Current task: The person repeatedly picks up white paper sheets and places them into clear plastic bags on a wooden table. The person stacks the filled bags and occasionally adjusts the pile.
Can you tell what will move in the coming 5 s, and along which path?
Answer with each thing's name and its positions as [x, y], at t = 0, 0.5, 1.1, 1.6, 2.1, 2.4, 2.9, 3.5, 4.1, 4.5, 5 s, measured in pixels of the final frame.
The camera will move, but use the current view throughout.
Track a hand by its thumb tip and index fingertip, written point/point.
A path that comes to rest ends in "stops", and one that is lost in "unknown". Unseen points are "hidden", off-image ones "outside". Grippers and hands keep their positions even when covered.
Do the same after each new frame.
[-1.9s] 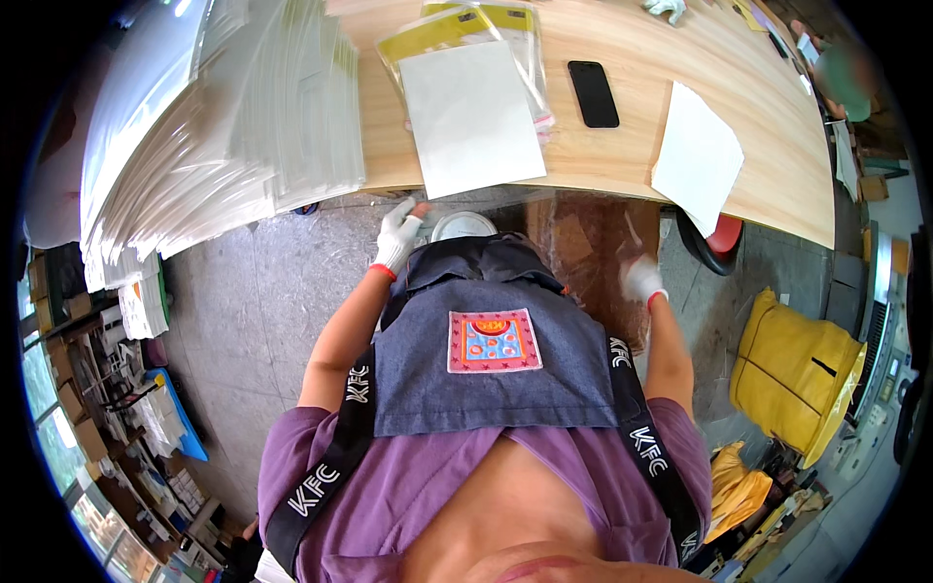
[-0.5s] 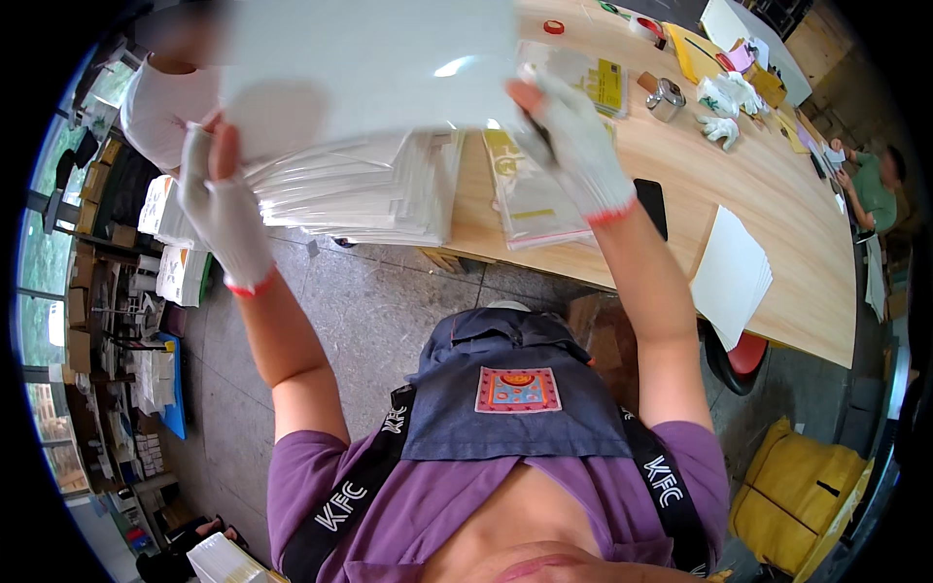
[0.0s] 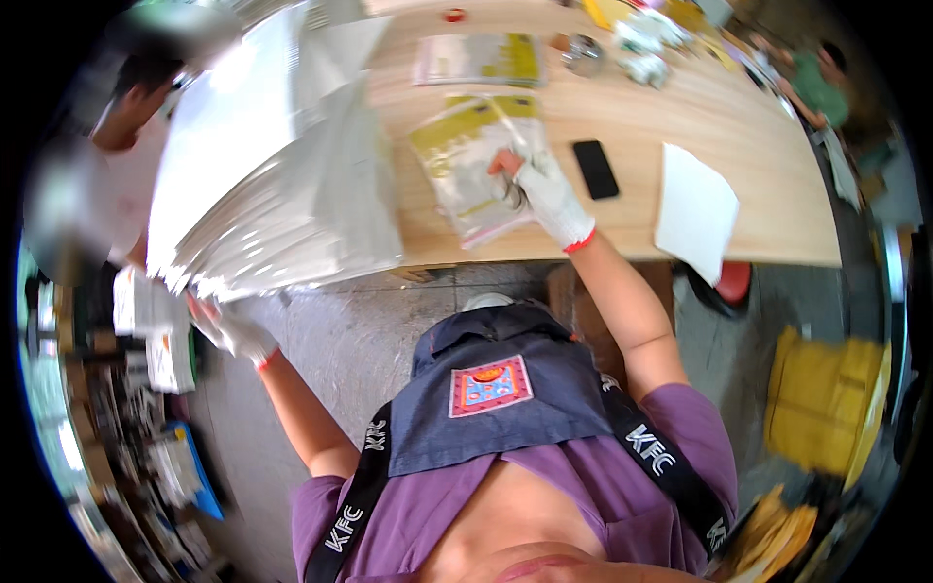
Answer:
white paper sheet: [695, 210] [690, 212] [676, 230] [571, 279] [560, 245] [553, 243] [504, 203] [493, 197] [490, 211] [483, 211] [438, 144]
clear bag with yellow header: [469, 172] [469, 172] [481, 170] [483, 168] [480, 162] [483, 168] [492, 189] [487, 190] [485, 201] [480, 203] [437, 135]
left hand: [212, 305]/[193, 293] [473, 259]/[474, 239] [455, 224]/[455, 211] [452, 219]/[456, 209] [454, 219]/[470, 204] [481, 224]/[471, 202] [515, 279]/[522, 274] [460, 284]/[467, 282] [453, 291]/[454, 286] [442, 277]/[437, 271] [349, 255]/[333, 232]
right hand: [507, 153]/[498, 173] [668, 256]/[659, 253] [669, 274]/[664, 271] [643, 295]/[626, 284] [602, 298]/[601, 292] [590, 299]/[584, 294] [540, 271]/[532, 261] [477, 284]/[479, 280] [586, 301]/[595, 291] [550, 253]/[560, 250] [540, 199]/[537, 212]

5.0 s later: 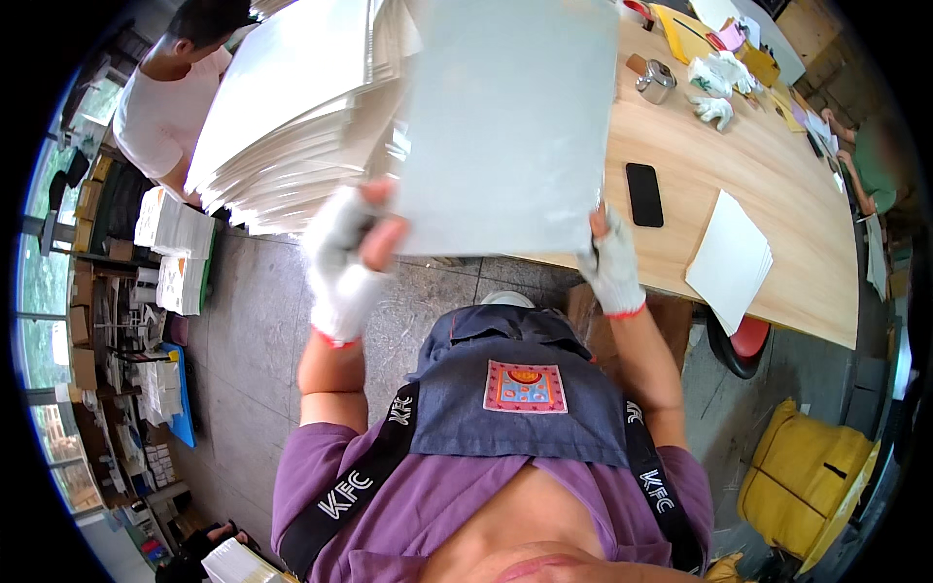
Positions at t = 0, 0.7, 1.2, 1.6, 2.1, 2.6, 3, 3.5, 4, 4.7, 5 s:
white paper sheet: [507, 128] [332, 49] stops
clear bag with yellow header: [507, 120] [332, 49] stops
white paper sheet: [727, 259] [727, 259] [729, 260] [708, 269] [597, 297] [600, 263] [594, 261] [558, 239] [529, 191] [529, 197] [528, 200]
clear bag with yellow header: [526, 170] [526, 170] [526, 170] [532, 167] [533, 168] [532, 160] [533, 168] [535, 196] [526, 187] stops
left hand: [397, 213]/[386, 186] [249, 240]/[238, 223] [488, 260]/[495, 245] [504, 223]/[509, 203] [497, 215]/[500, 207] [497, 211]/[513, 202] [523, 226]/[516, 216] [552, 289]/[560, 272] [488, 272]/[491, 270] [462, 272]/[467, 269] [468, 273]/[473, 263]
right hand: [592, 208]/[585, 220] [590, 150]/[579, 163] [695, 283]/[690, 280] [685, 307]/[681, 303] [664, 335]/[657, 311] [630, 326]/[628, 318] [619, 326]/[614, 313] [572, 307]/[567, 294] [528, 278]/[519, 272] [657, 318]/[655, 320] [596, 314]/[604, 305]

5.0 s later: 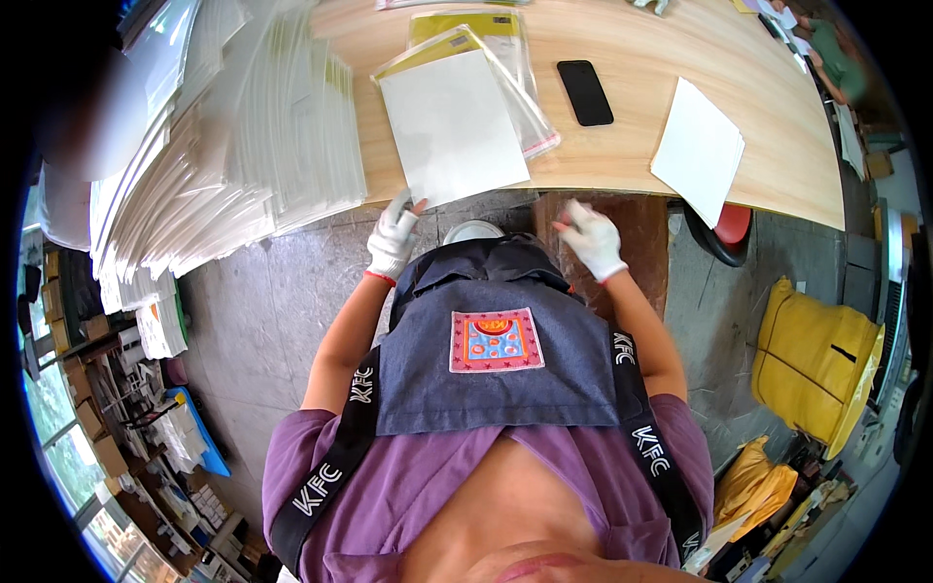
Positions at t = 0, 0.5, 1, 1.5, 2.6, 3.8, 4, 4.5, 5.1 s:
white paper sheet: [453, 128] [444, 133] [442, 128] [457, 111] [146, 82] [152, 100] [137, 109] stops
clear bag with yellow header: [450, 120] [444, 128] [443, 125] [458, 109] [146, 82] [152, 100] [137, 109] stops
clear bag with yellow header: [522, 105] [522, 105] [522, 105] [522, 105] [448, 108] [442, 108] [443, 109] [484, 102] [481, 107]
left hand: [415, 220]/[416, 209] [398, 207]/[393, 195] [371, 176]/[367, 158] [385, 149]/[387, 126] [85, 219]/[87, 192] [93, 235]/[77, 212] [66, 255]/[41, 238] [471, 186]/[467, 155] [452, 151]/[461, 132]
right hand: [562, 231]/[569, 219] [537, 175]/[545, 173] [525, 150]/[522, 155] [618, 234]/[620, 233] [509, 174]/[502, 149] [505, 170]/[504, 148] [504, 168]/[501, 147] [631, 170]/[631, 158] [694, 190]/[691, 184]

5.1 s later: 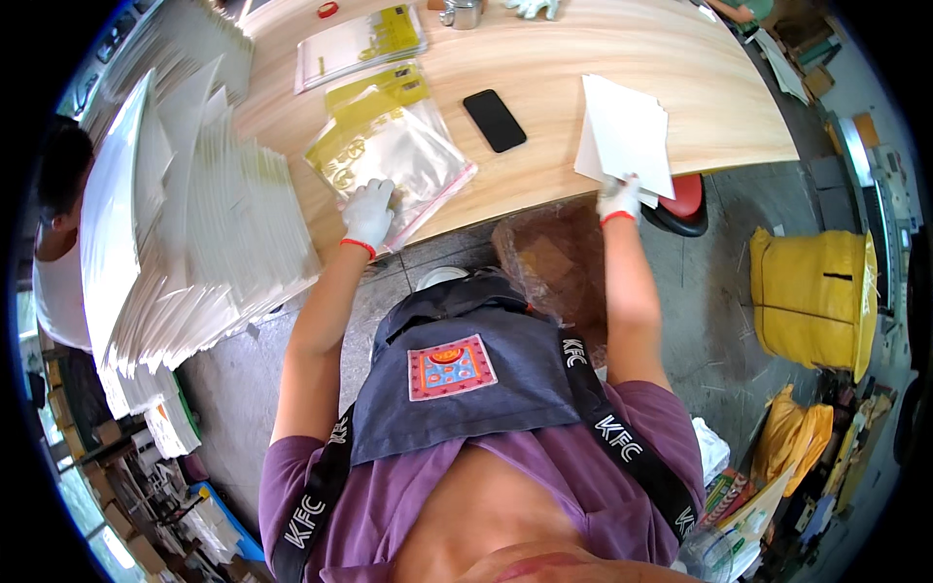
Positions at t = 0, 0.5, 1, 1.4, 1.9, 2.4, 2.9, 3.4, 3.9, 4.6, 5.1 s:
white paper sheet: [628, 136] [508, 204] [479, 213] [470, 207] [434, 197] [398, 175] [399, 181] [396, 180] [403, 187] [393, 200] [344, 156]
clear bag with yellow header: [391, 168] [379, 166] [376, 162] [380, 160] [416, 179] [396, 173] [398, 178] [395, 178] [403, 184] [390, 195] [341, 151]
left hand: [390, 210]/[393, 191] [381, 202]/[387, 190] [373, 198]/[383, 181] [391, 208]/[383, 188] [439, 244]/[453, 236] [398, 267]/[404, 260] [381, 271]/[387, 268] [386, 271]/[393, 264] [387, 275]/[389, 276] [376, 271]/[369, 267] [285, 296]/[258, 258]
right hand: [631, 176]/[627, 172] [598, 228]/[584, 207] [546, 261]/[541, 245] [525, 258]/[519, 246] [480, 253]/[471, 248] [429, 257]/[422, 254] [571, 204]/[569, 209] [408, 265]/[406, 257] [608, 304]/[609, 297] [471, 217]/[483, 213] [450, 196]/[442, 203]

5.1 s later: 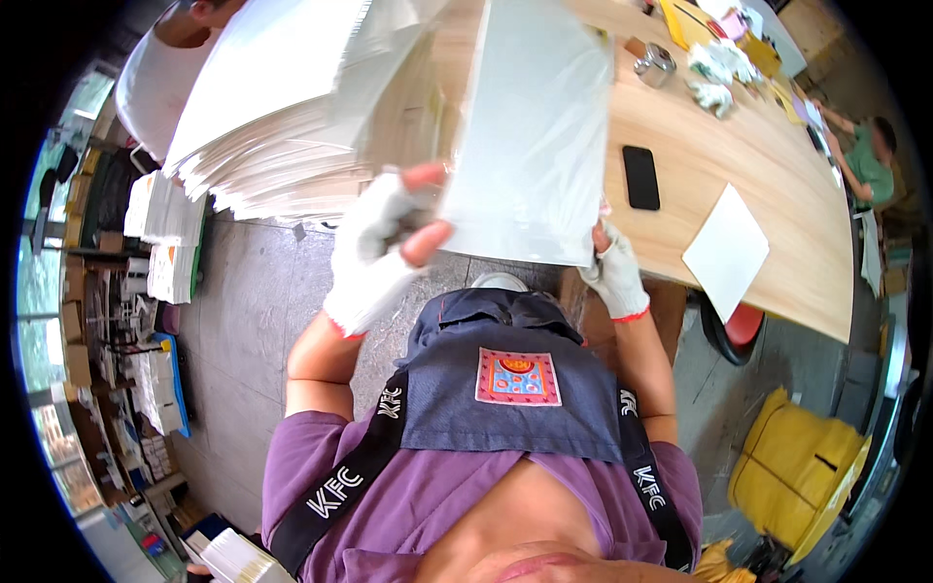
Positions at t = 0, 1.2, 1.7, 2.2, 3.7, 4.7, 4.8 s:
white paper sheet: [532, 134] [306, 26] stops
clear bag with yellow header: [532, 128] [306, 26] stops
white paper sheet: [726, 251] [726, 251] [730, 252] [655, 246] [576, 244] [544, 176] [536, 182]
clear bag with yellow header: [528, 115] [528, 115] [528, 115] [527, 157] [529, 160] [542, 173] [537, 178]
left hand: [441, 223]/[431, 172] [168, 120]/[147, 105] [428, 244]/[434, 213] [506, 212]/[509, 198] [569, 248]/[575, 231] [482, 249]/[490, 247] [476, 250]/[484, 248]
right hand: [593, 223]/[581, 224] [712, 322]/[716, 320] [730, 309]/[727, 311] [716, 291]/[714, 275] [637, 293]/[629, 286] [508, 256]/[508, 249] [570, 257]/[569, 250]

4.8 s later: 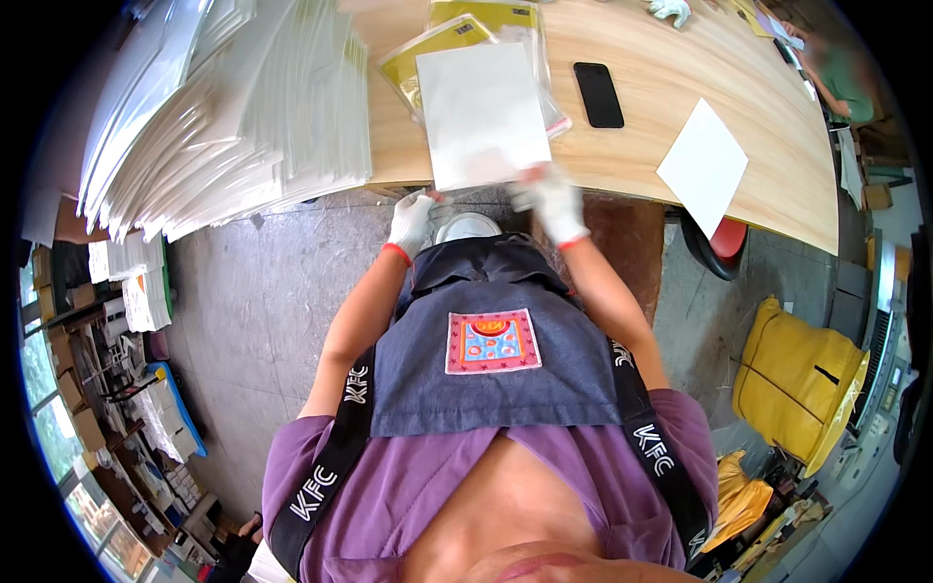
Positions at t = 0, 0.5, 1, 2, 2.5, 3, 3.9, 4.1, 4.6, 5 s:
white paper sheet: [483, 115] [481, 120] [470, 123] [148, 51] stops
clear bag with yellow header: [483, 111] [481, 115] [469, 117] [148, 51] stops
white paper sheet: [703, 166] [703, 166] [703, 166] [703, 166] [706, 167] [660, 149] [545, 170] [548, 168] [517, 162] [480, 112]
clear bag with yellow header: [411, 66] [411, 66] [411, 66] [411, 66] [411, 66] [465, 87] [455, 73] [453, 80] [488, 116] [479, 108]
left hand: [431, 199]/[439, 195] [436, 209]/[441, 201] [417, 186]/[414, 171] [93, 208]/[78, 185] [478, 187]/[477, 161] [446, 144]/[449, 129] [429, 136]/[444, 112] [448, 143]/[443, 118] [519, 208]/[525, 191] [462, 206]/[468, 198]
right hand: [532, 189]/[529, 182] [558, 220]/[566, 205] [553, 178]/[554, 186] [471, 113]/[472, 123] [699, 210]/[684, 204] [699, 206]/[697, 193] [602, 217]/[599, 203] [606, 219]/[600, 204] [560, 214]/[553, 205] [507, 198]/[496, 194]

